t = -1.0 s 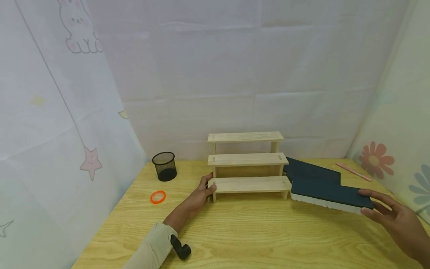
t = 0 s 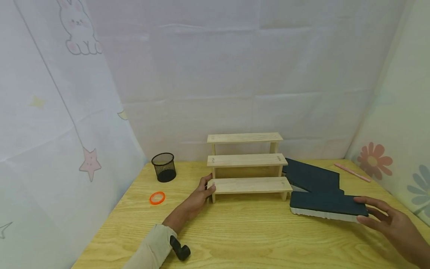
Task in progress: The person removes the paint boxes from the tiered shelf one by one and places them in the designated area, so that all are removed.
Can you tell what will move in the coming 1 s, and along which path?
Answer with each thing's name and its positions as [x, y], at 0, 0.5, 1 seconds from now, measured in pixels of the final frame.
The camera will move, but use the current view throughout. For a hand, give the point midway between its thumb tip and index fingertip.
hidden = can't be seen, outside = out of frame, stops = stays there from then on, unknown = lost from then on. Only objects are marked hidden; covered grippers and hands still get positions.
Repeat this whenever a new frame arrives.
dark teal paint box with white base: [329, 205] [325, 208] [322, 212]
right hand: [352, 206] [346, 211] [344, 220]

